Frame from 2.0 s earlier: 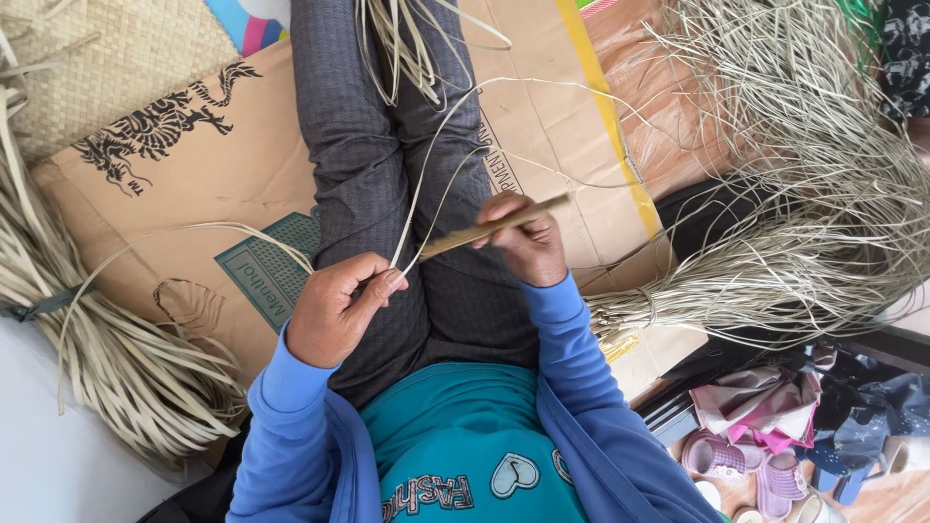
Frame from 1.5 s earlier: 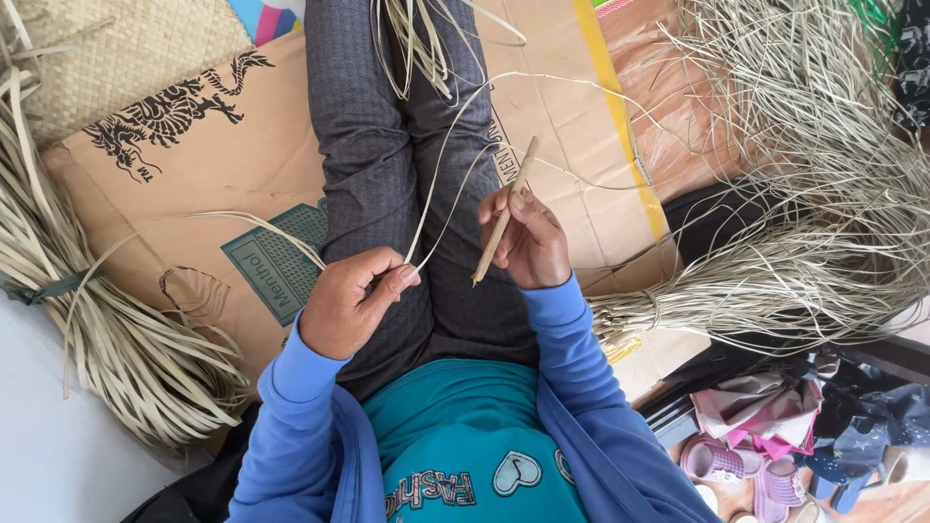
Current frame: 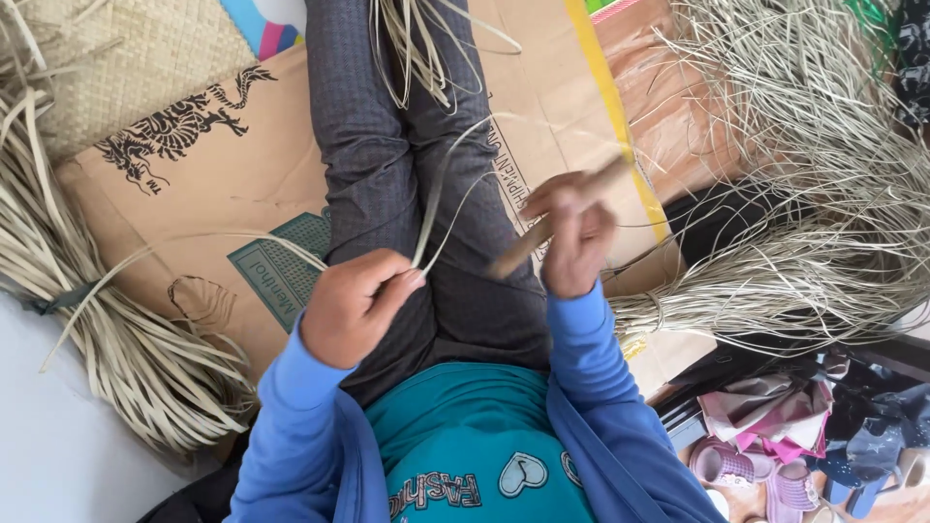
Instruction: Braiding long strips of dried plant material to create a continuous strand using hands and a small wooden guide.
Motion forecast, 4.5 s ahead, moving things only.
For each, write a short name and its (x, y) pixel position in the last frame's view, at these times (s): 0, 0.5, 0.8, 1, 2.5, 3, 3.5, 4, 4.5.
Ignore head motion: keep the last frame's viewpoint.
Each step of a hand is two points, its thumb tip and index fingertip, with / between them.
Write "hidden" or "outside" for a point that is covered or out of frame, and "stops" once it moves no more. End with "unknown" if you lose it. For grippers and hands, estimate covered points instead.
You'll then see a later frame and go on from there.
small wooden stick: (559, 216) (465, 219) (501, 192) (516, 189) (586, 158) (451, 243) (460, 249) (494, 211) (562, 164)
long pair of dried plant strips: (416, 270) (427, 291) (349, 331) (321, 351) (400, 314) (425, 266) (434, 256) (435, 301) (394, 321)
left hand: (418, 270)/(406, 294) (431, 288)/(413, 316) (356, 329)/(348, 364) (324, 355)/(333, 370) (403, 313)/(389, 341) (424, 271)/(425, 280) (421, 245)/(429, 249) (439, 294)/(422, 317) (393, 320)/(392, 334)
right hand: (558, 190)/(522, 212) (437, 204)/(473, 235) (484, 172)/(511, 202) (500, 167)/(523, 198) (580, 135)/(573, 153) (426, 225)/(434, 258) (434, 212)/(441, 265) (475, 199)/(505, 219) (546, 149)/(565, 172)

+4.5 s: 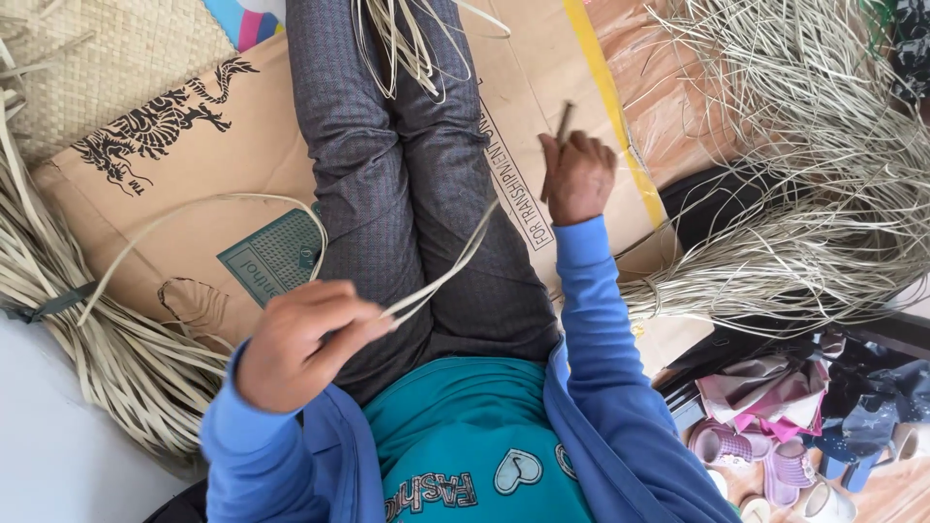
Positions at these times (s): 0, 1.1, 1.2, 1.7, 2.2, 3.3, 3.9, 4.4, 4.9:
small wooden stick: (557, 151) (508, 188) (511, 190) (497, 237) (438, 245) (472, 265) (475, 208) (528, 156) (436, 273)
long pair of dried plant strips: (388, 318) (287, 340) (275, 334) (415, 279) (390, 284) (408, 257) (430, 271) (359, 353) (414, 299)
left hand: (387, 318)/(386, 332) (280, 346)/(307, 350) (270, 337)/(290, 345) (415, 283)/(407, 294) (390, 287)/(382, 297) (407, 258)/(423, 280) (427, 274)/(441, 288) (355, 353)/(361, 394) (415, 298)/(403, 313)
right hand: (539, 136)/(560, 159) (491, 166)/(502, 202) (493, 172)/(502, 201) (484, 207)/(463, 202) (413, 233)/(437, 263) (432, 278)/(418, 250) (454, 200)/(466, 220) (516, 133)/(531, 168) (405, 272)/(402, 271)

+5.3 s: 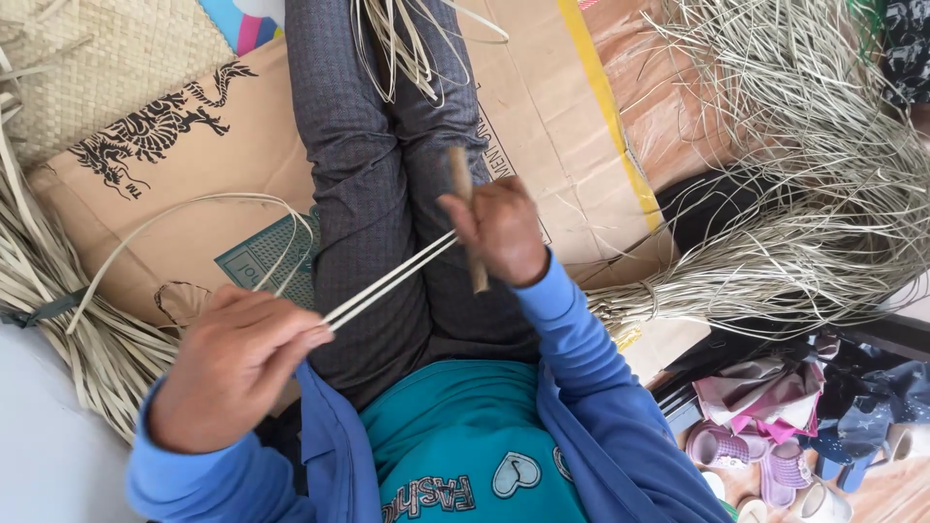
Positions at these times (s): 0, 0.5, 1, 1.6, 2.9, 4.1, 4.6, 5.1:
small wooden stick: (468, 218) (508, 207) (499, 216) (505, 215) (495, 233) (475, 250) (499, 229) (518, 210)
long pair of dried plant strips: (325, 325) (322, 278) (463, 244) (454, 240) (449, 252) (437, 242) (449, 257) (444, 272)
left hand: (324, 333)/(322, 339) (195, 255)/(200, 182) (469, 245)/(469, 238) (453, 243)/(462, 226) (452, 255)/(452, 265) (440, 244)/(443, 256) (448, 257)/(444, 280) (449, 273)/(441, 295)
right hand: (443, 201)/(475, 223) (486, 189)/(520, 219) (472, 206)/(505, 230) (488, 195)/(497, 232) (459, 226)/(453, 228) (455, 232)/(445, 236) (486, 208)/(489, 213) (513, 189)/(510, 180)

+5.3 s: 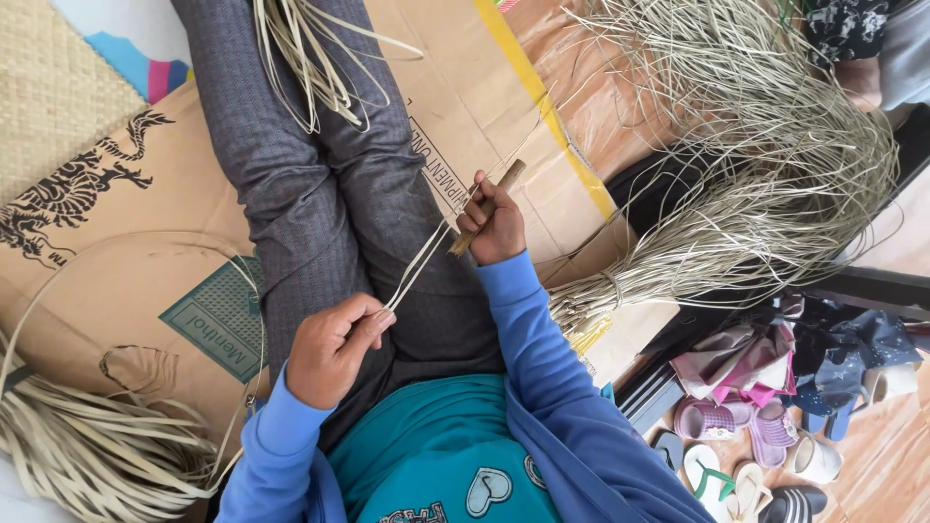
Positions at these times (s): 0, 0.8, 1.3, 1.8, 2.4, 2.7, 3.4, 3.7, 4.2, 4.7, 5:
small wooden stick: (488, 206) (436, 276) (435, 272) (462, 234) (551, 196) (427, 301) (451, 223) (489, 196) (408, 283) (464, 214) (494, 191)
long pair of dried plant strips: (388, 309) (397, 269) (404, 266) (406, 293) (389, 299) (395, 296) (379, 357) (365, 355) (395, 309) (370, 387) (342, 394)
left hand: (387, 313)/(384, 334) (393, 272)/(395, 291) (403, 270)/(403, 285) (405, 296)/(401, 317) (389, 300)/(388, 325) (393, 292)/(393, 316) (375, 354)/(367, 388) (358, 351)/(356, 387) (398, 307)/(388, 338) (370, 386)/(339, 428) (340, 393)/(341, 420)
right hand: (481, 185)/(477, 176) (410, 263)/(400, 268) (413, 257)/(406, 266) (449, 217)/(447, 209) (528, 175)/(549, 167) (400, 286)/(394, 280) (445, 228)/(443, 224) (481, 205)/(485, 198) (392, 291)/(395, 293) (441, 197)/(466, 226) (480, 166)/(485, 193)

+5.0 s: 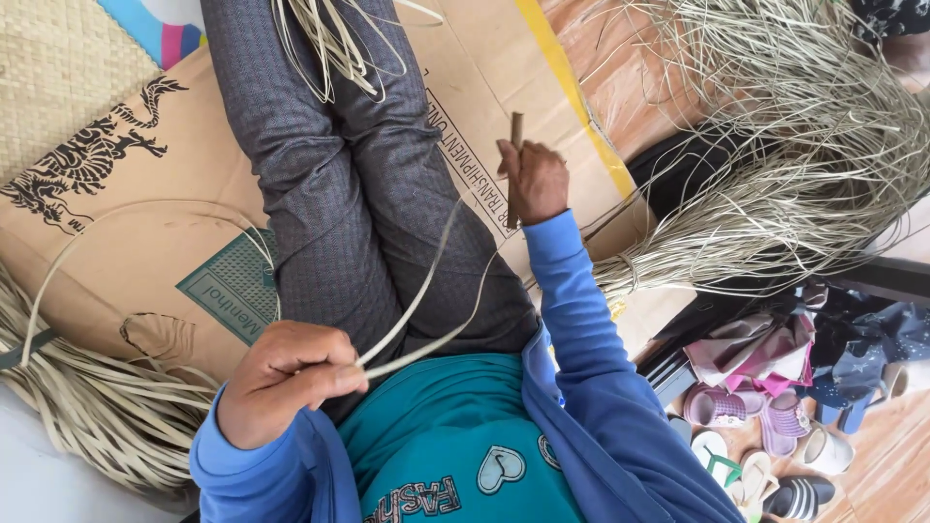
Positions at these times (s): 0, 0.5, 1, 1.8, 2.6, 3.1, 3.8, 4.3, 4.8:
small wooden stick: (514, 170) (421, 273) (481, 176) (421, 274) (509, 175) (416, 274) (505, 187) (419, 264) (498, 188)
long pair of dried plant strips: (360, 369) (408, 299) (384, 366) (410, 290) (380, 323) (404, 297) (372, 358) (407, 292) (360, 334)
left hand: (358, 367)/(358, 394) (414, 293)/(402, 324) (389, 352)/(376, 392) (409, 285)/(402, 311) (380, 322)/(369, 352) (403, 294)/(395, 323) (369, 354)/(361, 380) (398, 284)/(395, 316) (364, 332)/(357, 359)
right hand: (501, 144)/(505, 172) (393, 262)/(411, 275) (457, 166)/(475, 182) (400, 256)/(410, 279) (493, 153)/(503, 181) (387, 255)/(419, 279) (487, 164)/(507, 194) (390, 245)/(424, 268) (481, 159)/(503, 194)

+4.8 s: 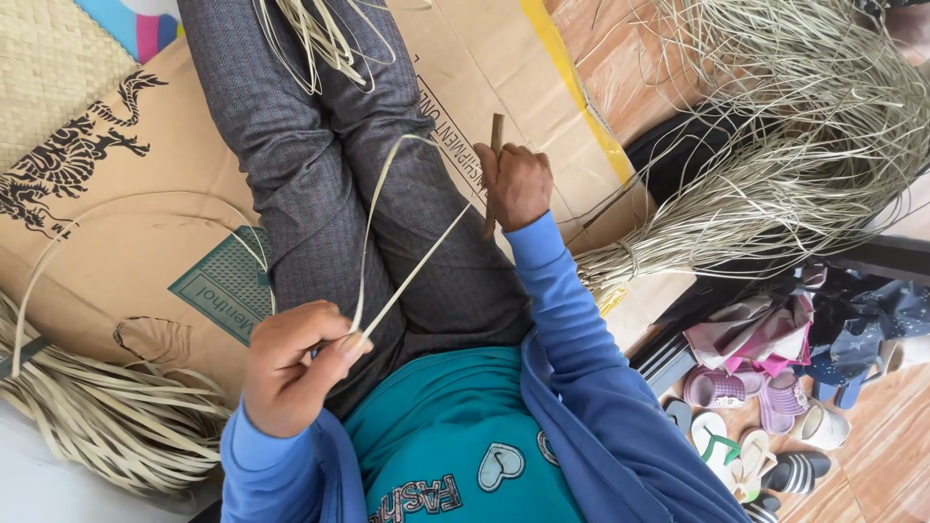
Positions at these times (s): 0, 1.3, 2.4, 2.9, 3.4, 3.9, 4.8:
small wooden stick: (493, 176) (478, 212) (468, 194) (463, 183) (476, 233) (443, 258) (431, 225)
long pair of dried plant strips: (357, 334) (399, 301) (387, 292) (371, 302) (379, 263) (392, 259) (401, 261)
left hand: (360, 337)/(355, 364) (399, 305)/(384, 326) (387, 287)/(374, 321) (368, 305)/(365, 334) (375, 265)/(390, 278) (396, 262)/(415, 266) (406, 263)/(420, 275)
right hand: (474, 146)/(499, 181) (489, 190)/(451, 199) (470, 175)/(439, 170) (441, 162)/(467, 195) (496, 254)/(462, 265) (439, 276)/(390, 246) (403, 220)/(421, 234)

